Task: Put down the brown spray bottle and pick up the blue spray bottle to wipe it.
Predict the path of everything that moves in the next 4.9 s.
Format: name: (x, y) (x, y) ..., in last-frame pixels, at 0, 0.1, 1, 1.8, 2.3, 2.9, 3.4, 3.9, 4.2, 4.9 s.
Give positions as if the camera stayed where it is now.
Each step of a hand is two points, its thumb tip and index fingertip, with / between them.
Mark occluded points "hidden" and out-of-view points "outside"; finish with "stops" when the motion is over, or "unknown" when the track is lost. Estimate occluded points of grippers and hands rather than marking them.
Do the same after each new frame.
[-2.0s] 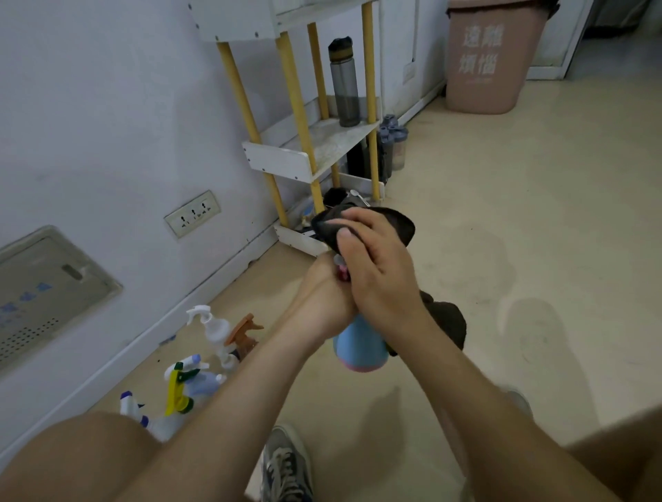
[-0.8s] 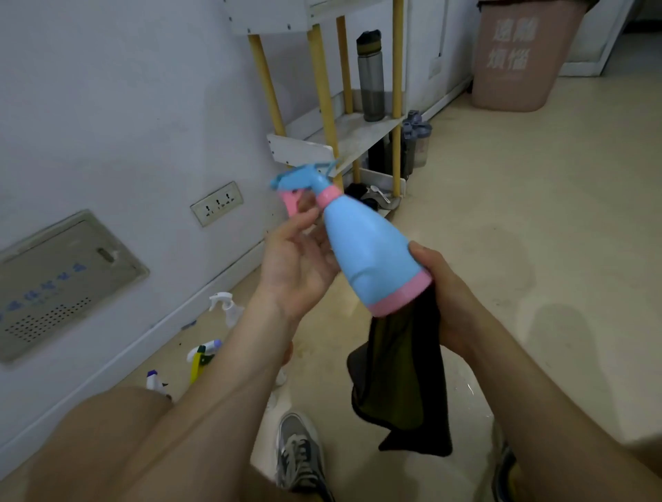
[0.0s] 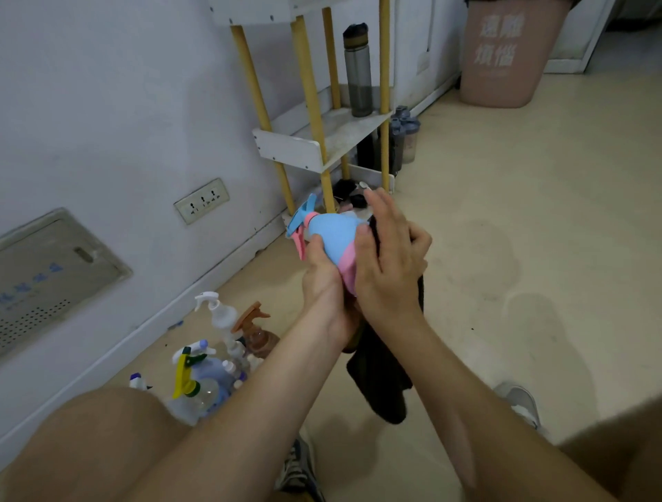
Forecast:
blue and pink spray bottle: (336, 238) (344, 243) (380, 237) (356, 220) (322, 228) (366, 223) (375, 248) (373, 251) (370, 244) (312, 313)
black and green towel: (381, 367) (369, 372) (388, 372) (382, 325) (342, 379) (400, 348) (369, 359) (403, 363) (359, 375) (400, 337)
left hand: (324, 230)/(353, 244) (323, 228)/(354, 242) (379, 219)/(377, 230) (382, 239)/(333, 210) (328, 218)/(338, 223) (347, 203)/(349, 192) (368, 219)/(368, 216) (374, 217)/(375, 226) (375, 221)/(362, 214) (321, 286)/(304, 281)
right hand: (364, 223)/(359, 192) (390, 211)/(370, 203) (422, 256)/(396, 247) (381, 254)/(369, 258) (341, 230)/(333, 201) (400, 214)/(378, 213) (405, 213)/(378, 224) (393, 246)/(373, 252) (397, 256)/(372, 258) (394, 262)/(380, 260)

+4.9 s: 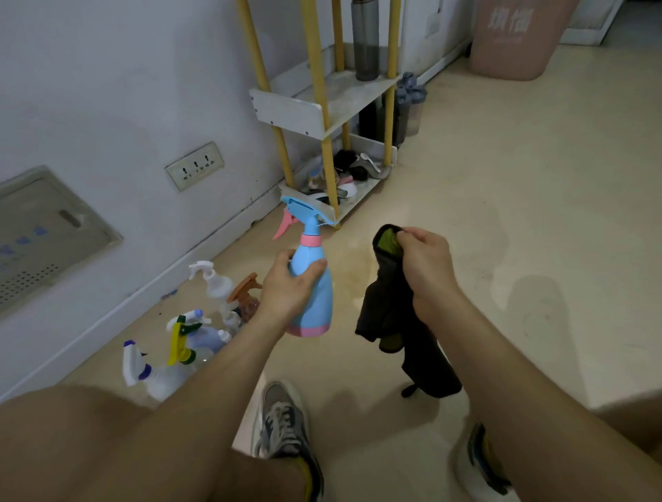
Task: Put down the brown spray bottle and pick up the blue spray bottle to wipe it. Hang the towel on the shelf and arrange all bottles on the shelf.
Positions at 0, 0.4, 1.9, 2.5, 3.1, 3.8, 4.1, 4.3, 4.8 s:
blue and pink spray bottle: (311, 285) (313, 299) (319, 344) stops
black and green towel: (401, 311) (370, 307) (397, 247) (418, 290) (411, 235) (460, 235) (408, 237) (341, 222) (269, 174)
left hand: (321, 258)/(303, 252) (318, 301)/(309, 284) (372, 157)/(387, 164) (357, 203)/(367, 186) (425, 186)/(426, 182) (391, 310)/(395, 281) (275, 200)/(268, 194) (226, 151)/(223, 153) (185, 91)/(182, 90)
right hand: (399, 234)/(384, 232) (376, 255)/(364, 254) (462, 260)/(446, 253) (434, 222)/(429, 220) (439, 205)/(437, 178) (465, 141)/(443, 97) (479, 132)/(458, 106) (439, 138)/(421, 121) (331, 138)/(330, 138)

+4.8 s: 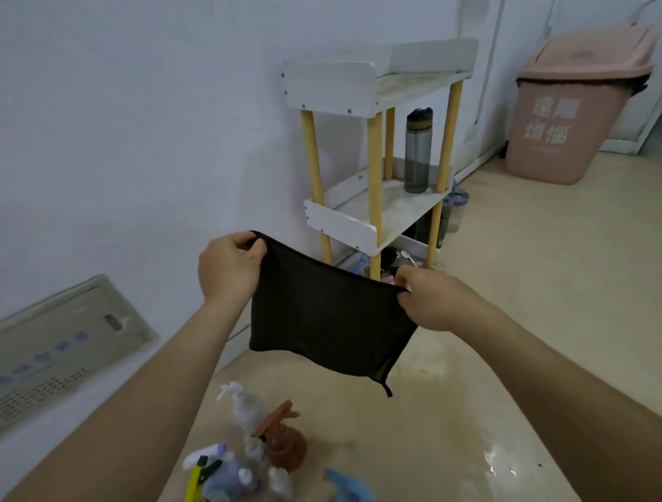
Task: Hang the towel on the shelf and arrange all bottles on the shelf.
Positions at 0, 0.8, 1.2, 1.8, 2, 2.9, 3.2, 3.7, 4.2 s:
black and green towel: (326, 313) (315, 219) (330, 238) (331, 238) (338, 233) (342, 245) stops
clear spray bottle with yellow and green trigger: (200, 482) (200, 482) (200, 482) (200, 482) (200, 482) (200, 482) (200, 482) outside outside
lavender spray bottle with white trigger: (223, 477) (223, 477) (223, 477) (223, 477) (223, 477) (223, 477) (223, 477) (208, 468) (123, 408)
left hand: (257, 235)/(253, 230) (288, 198)/(270, 183) (292, 217)/(284, 222) (307, 199)/(308, 209) (287, 230)/(286, 218) (197, 427)/(197, 424) (205, 497)/(177, 492) outside outside
right hand: (399, 290)/(397, 289) (326, 194)/(339, 156) (335, 210)/(340, 209) (359, 242)/(372, 252) (367, 239)/(375, 252) (265, 420)/(256, 404) (274, 440)/(254, 419) (214, 456)/(206, 445) (142, 375)/(139, 376)

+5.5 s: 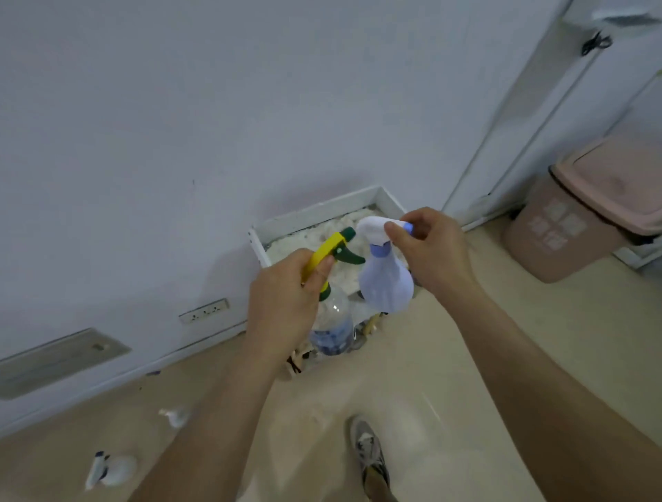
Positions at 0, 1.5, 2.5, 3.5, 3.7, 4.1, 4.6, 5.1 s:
clear spray bottle with yellow and green trigger: (331, 311) hidden hidden (309, 243) stops
lavender spray bottle with white trigger: (385, 274) hidden hidden (346, 240) stops
brown spray bottle: (181, 445) (181, 445) (201, 402) (396, 195) (392, 195) hidden hidden hidden
small clear mist bottle: (188, 466) (188, 466) (179, 449) (393, 225) (388, 220) (393, 222) stops
left hand: (328, 250)/(321, 274) outside/(102, 490) (182, 447)/(179, 446) (396, 221)/(388, 223) (390, 218)/(383, 221) (389, 253)/(392, 251) (159, 479)/(167, 465) (175, 499)/(172, 492)
right hand: (391, 221)/(397, 226) (165, 431)/(165, 416) (207, 403)/(200, 393) (391, 180)/(382, 175) (385, 182)/(377, 180) (398, 171)/(387, 171) (238, 386)/(219, 377) (206, 499)/(212, 473)

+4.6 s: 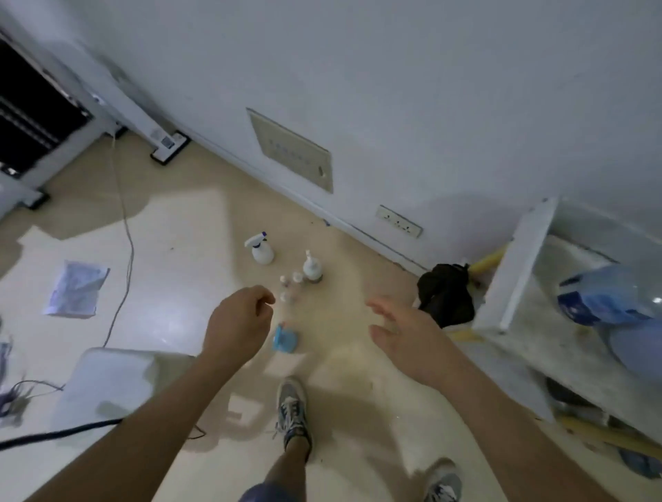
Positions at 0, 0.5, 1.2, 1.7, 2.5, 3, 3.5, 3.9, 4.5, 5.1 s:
blue and pink spray bottle: (284, 340) (284, 340) (311, 327) (369, 289) (564, 342) (575, 349) (592, 368) stops
frosted spray bottle with white trigger: (312, 268) (312, 268) (312, 268) (312, 268) (312, 268) (312, 268) (312, 268) (312, 268) (306, 267) (338, 187)
small clear mist bottle: (287, 297) (287, 297) (302, 291) (326, 281) (587, 308) (564, 291) (557, 285) stops
small bottle with purple label: (284, 281) (284, 281) (284, 281) (284, 281) (284, 281) (284, 281) (284, 281) (284, 281) (288, 251) (297, 188)
left hand: (259, 304)/(270, 302) (260, 309)/(263, 303) (275, 312)/(271, 318) (336, 278)/(337, 272) (616, 303)/(606, 294) (578, 281)/(587, 249) (261, 201)/(276, 199) (222, 212)/(232, 213) (279, 284)/(283, 277) (308, 170)/(306, 185)
right hand: (366, 323)/(360, 294) (270, 333)/(286, 323) (308, 318)/(307, 316) (366, 269)/(370, 267) outside outside (363, 204)/(356, 191) (287, 234)/(296, 216) (304, 263)/(299, 246) (343, 149)/(344, 139)

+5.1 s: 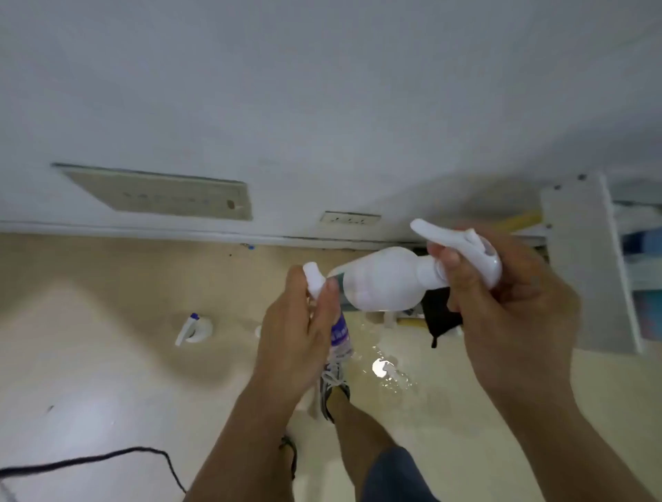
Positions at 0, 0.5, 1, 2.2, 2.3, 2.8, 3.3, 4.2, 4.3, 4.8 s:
frosted spray bottle with white trigger: (393, 277) outside outside hidden hidden hidden hidden outside stops
white spray bottle with dark blue nozzle: (195, 329) (195, 329) (195, 329) (195, 329) (195, 329) (195, 329) (221, 316) outside outside hidden
small bottle with purple label: (328, 308) outside outside hidden hidden hidden hidden outside outside hidden
small white mist bottle: (267, 331) (267, 331) (267, 331) (267, 331) (267, 331) (267, 331) (262, 333) outside outside hidden
left hand: (345, 281)/(335, 293) outside outside (295, 351)/(319, 338) (209, 376)/(226, 352) (200, 333)/(184, 313) (218, 322)/(214, 313) unknown

